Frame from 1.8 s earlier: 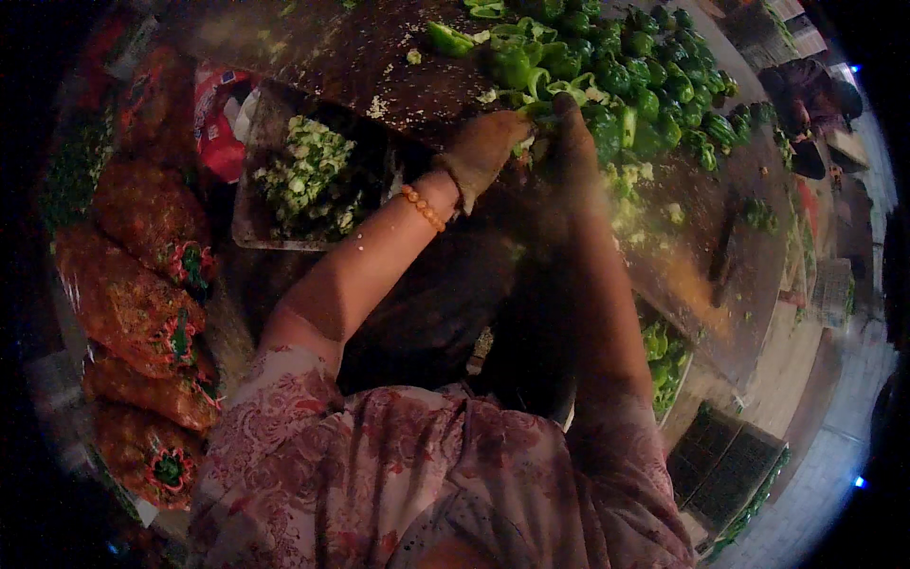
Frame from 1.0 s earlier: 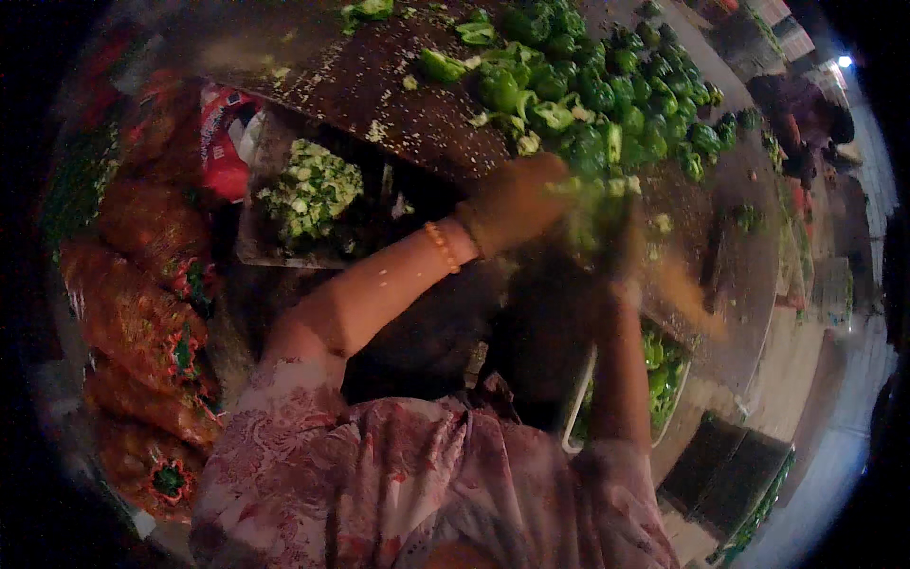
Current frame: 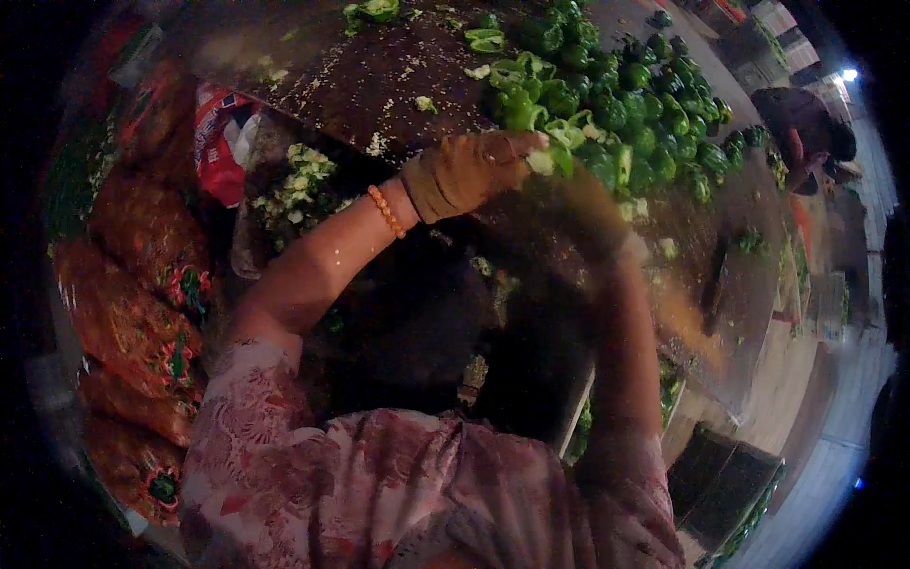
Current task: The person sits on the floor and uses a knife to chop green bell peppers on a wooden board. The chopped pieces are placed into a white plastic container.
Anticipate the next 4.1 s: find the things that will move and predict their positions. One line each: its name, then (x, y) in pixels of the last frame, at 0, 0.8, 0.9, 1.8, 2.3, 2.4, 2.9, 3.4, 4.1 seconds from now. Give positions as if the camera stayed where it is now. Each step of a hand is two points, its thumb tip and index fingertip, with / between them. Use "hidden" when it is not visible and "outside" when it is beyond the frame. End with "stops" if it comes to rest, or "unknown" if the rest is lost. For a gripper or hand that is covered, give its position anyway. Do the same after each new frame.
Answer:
green bell pepper half: (555, 158) hidden hidden (575, 231) (606, 273) (631, 345) hidden hidden hidden
left hand: (503, 165)/(523, 152) (599, 243)/(591, 224) (592, 252)/(590, 233) (586, 243)/(580, 224) (564, 193)/(559, 188) (521, 160)/(508, 145) (562, 220)/(556, 208) (573, 203)/(567, 199) (569, 159)/(577, 139)
right hand: (543, 191)/(542, 151) (581, 212)/(576, 199) (574, 219)/(570, 209) (583, 227)/(575, 223) (624, 275)/(626, 260) (646, 320)/(654, 304) (592, 192)/(613, 157) (650, 191)/(653, 180) (673, 319)/(680, 301)

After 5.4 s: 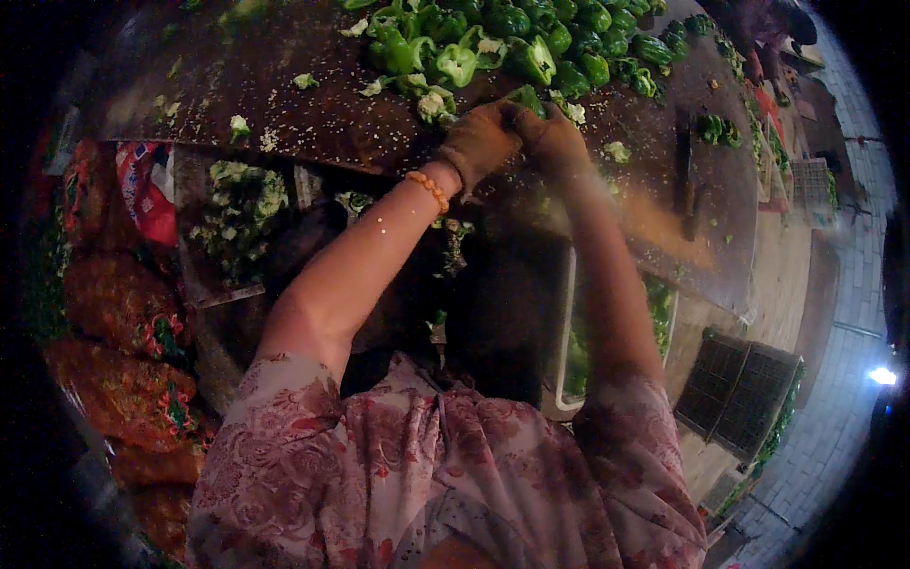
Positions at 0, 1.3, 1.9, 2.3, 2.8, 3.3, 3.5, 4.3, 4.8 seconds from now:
dark green bell pepper half: (525, 102) (521, 97) (514, 97) (523, 92) (550, 145) (540, 196) hidden hidden hidden
left hand: (522, 132)/(522, 112) (524, 136)/(521, 123) (525, 133)/(519, 115) (529, 113)/(534, 104) (534, 185)/(558, 151) (529, 167)/(538, 179) (539, 178)/(540, 175) (387, 93)/(402, 66) (379, 66)/(384, 39)
right hand: (525, 129)/(522, 102) (511, 130)/(503, 116) (516, 104)/(501, 109) (522, 106)/(518, 100) (550, 165)/(553, 144) (628, 269)/(645, 240) (544, 208)/(555, 174) (641, 255)/(651, 238) (597, 204)/(596, 189)

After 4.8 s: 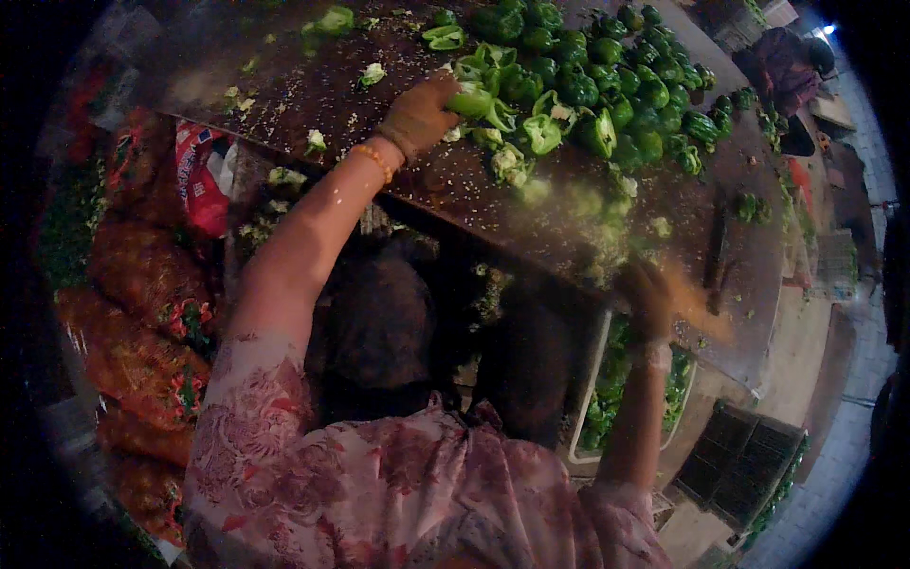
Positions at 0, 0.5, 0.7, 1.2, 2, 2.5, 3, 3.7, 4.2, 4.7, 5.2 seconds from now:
light green bell pepper half: (472, 104) (583, 198) (586, 207) (564, 247) (591, 239) hidden hidden hidden hidden hidden hidden
hollow green bell pepper half: (542, 134) (542, 134) (542, 134) (542, 134) (542, 134) (542, 134) (542, 134) (577, 191) (562, 186) (565, 173) (603, 171)
left hand: (457, 115)/(466, 89) (578, 238)/(573, 200) (586, 241)/(568, 226) (573, 238)/(571, 227) (601, 263)/(597, 235) (536, 175)/(535, 161) (515, 155)/(512, 145) (578, 206)/(571, 183) (566, 196)/(552, 182) (554, 201)/(547, 186) (573, 217)/(569, 184)
right hand: (635, 271)/(636, 257) (622, 186)/(612, 177) (584, 218)/(608, 200) (575, 221)/(583, 199) (592, 239)/(600, 220) (655, 326)/(669, 303) (543, 165)/(572, 144) (582, 210)/(583, 187) (573, 173)/(575, 170) (572, 178)/(574, 164) (586, 172)/(589, 175)

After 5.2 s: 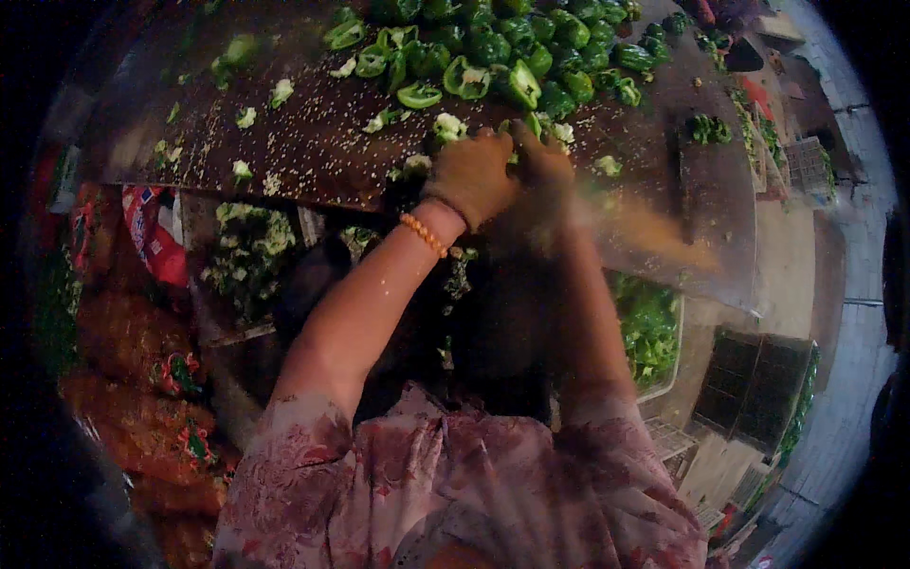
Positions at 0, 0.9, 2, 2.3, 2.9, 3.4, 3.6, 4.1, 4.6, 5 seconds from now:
hollow green bell pepper half: (528, 125) (564, 151) hidden hidden hidden hidden hidden hidden hidden hidden
green bell pepper half: hidden hidden hidden hidden (410, 58) (404, 58) (407, 57) (417, 119) (512, 132) (496, 165)
left hand: (509, 180)/(498, 147) (553, 183)/(553, 156) (517, 209)/(537, 189) (461, 199)/(465, 186) (235, 212)/(229, 197) (378, 46)/(371, 41) (402, 63)/(395, 59) (438, 119)/(458, 105) (486, 155)/(477, 135) (508, 189)/(495, 157)
right hand: (516, 131)/(523, 134) (544, 167)/(544, 163) (542, 140)/(550, 128) (473, 139)/(477, 122) (238, 151)/(236, 125) (420, 48)/(426, 34) (436, 70)/(437, 57) (462, 139)/(458, 96) (521, 151)/(533, 126) (506, 167)/(509, 160)

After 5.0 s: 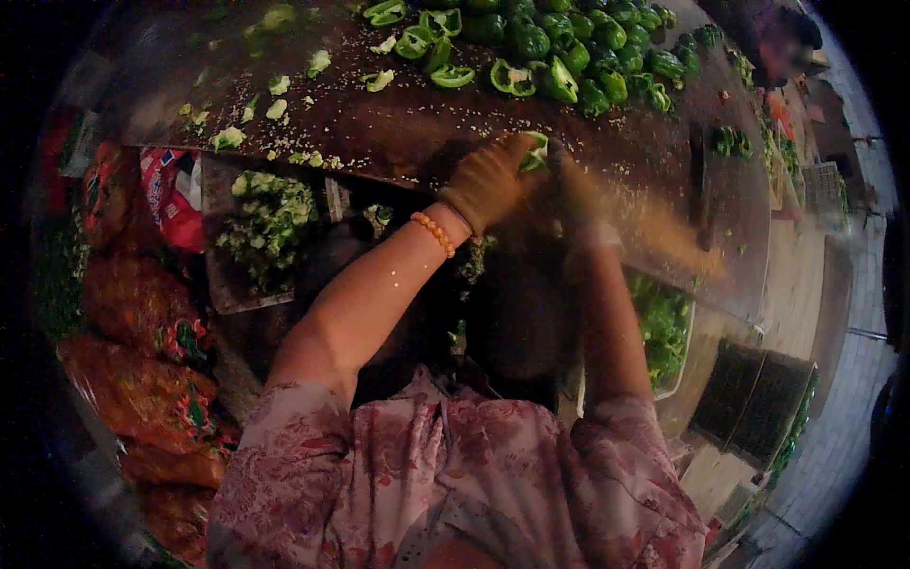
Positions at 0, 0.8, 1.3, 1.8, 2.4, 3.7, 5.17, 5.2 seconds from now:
green bell pepper half: (533, 151) (545, 156) (521, 151) (537, 117) (549, 126) hidden hidden hidden
large cut green bell pepper: (559, 81) (559, 81) (559, 81) (559, 81) (559, 81) (559, 81) (550, 160) (548, 159)
left hand: (539, 177)/(528, 145) (489, 149)/(494, 147) (504, 157)/(497, 145) (503, 159)/(505, 143) (522, 158)/(526, 141) (491, 154)/(487, 140) (543, 165)/(533, 153) (542, 165)/(531, 152)
right hand: (538, 155)/(540, 149) (518, 162)/(543, 143) (525, 132)/(547, 130) (510, 125)/(533, 122) (517, 149)/(522, 123) (664, 320)/(669, 315) (554, 162)/(551, 146) (550, 159)/(545, 144)

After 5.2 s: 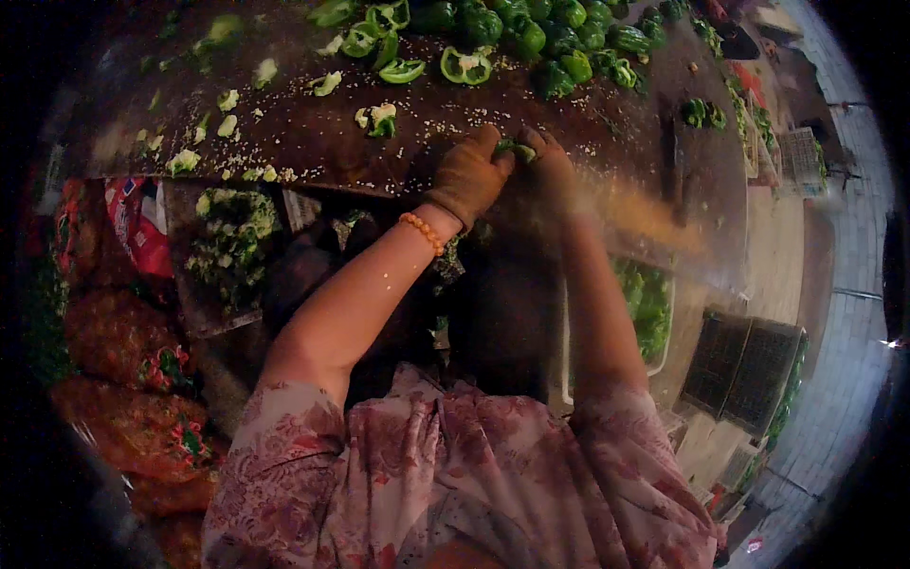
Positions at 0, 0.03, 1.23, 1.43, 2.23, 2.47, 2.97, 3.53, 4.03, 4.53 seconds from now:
large cut green bell pepper: (515, 148) (513, 147) (488, 144) (482, 157) (515, 133) (498, 139) (566, 191) (545, 150) hidden hidden
left hand: (507, 155)/(495, 143) (505, 155)/(493, 142) (487, 160)/(475, 151) (467, 131)/(465, 133) (496, 168)/(497, 139) (488, 170)/(492, 158) (501, 151)/(499, 132) (539, 192)/(553, 176) (489, 158)/(497, 140) (465, 142)/(458, 135)
right hand: (519, 149)/(515, 132) (515, 147)/(509, 131) (481, 145)/(478, 146) (487, 145)/(483, 138) (514, 135)/(527, 119) (507, 147)/(515, 138) (580, 180)/(575, 177) (556, 153)/(546, 147) (646, 272)/(665, 250) (601, 161)/(597, 139)

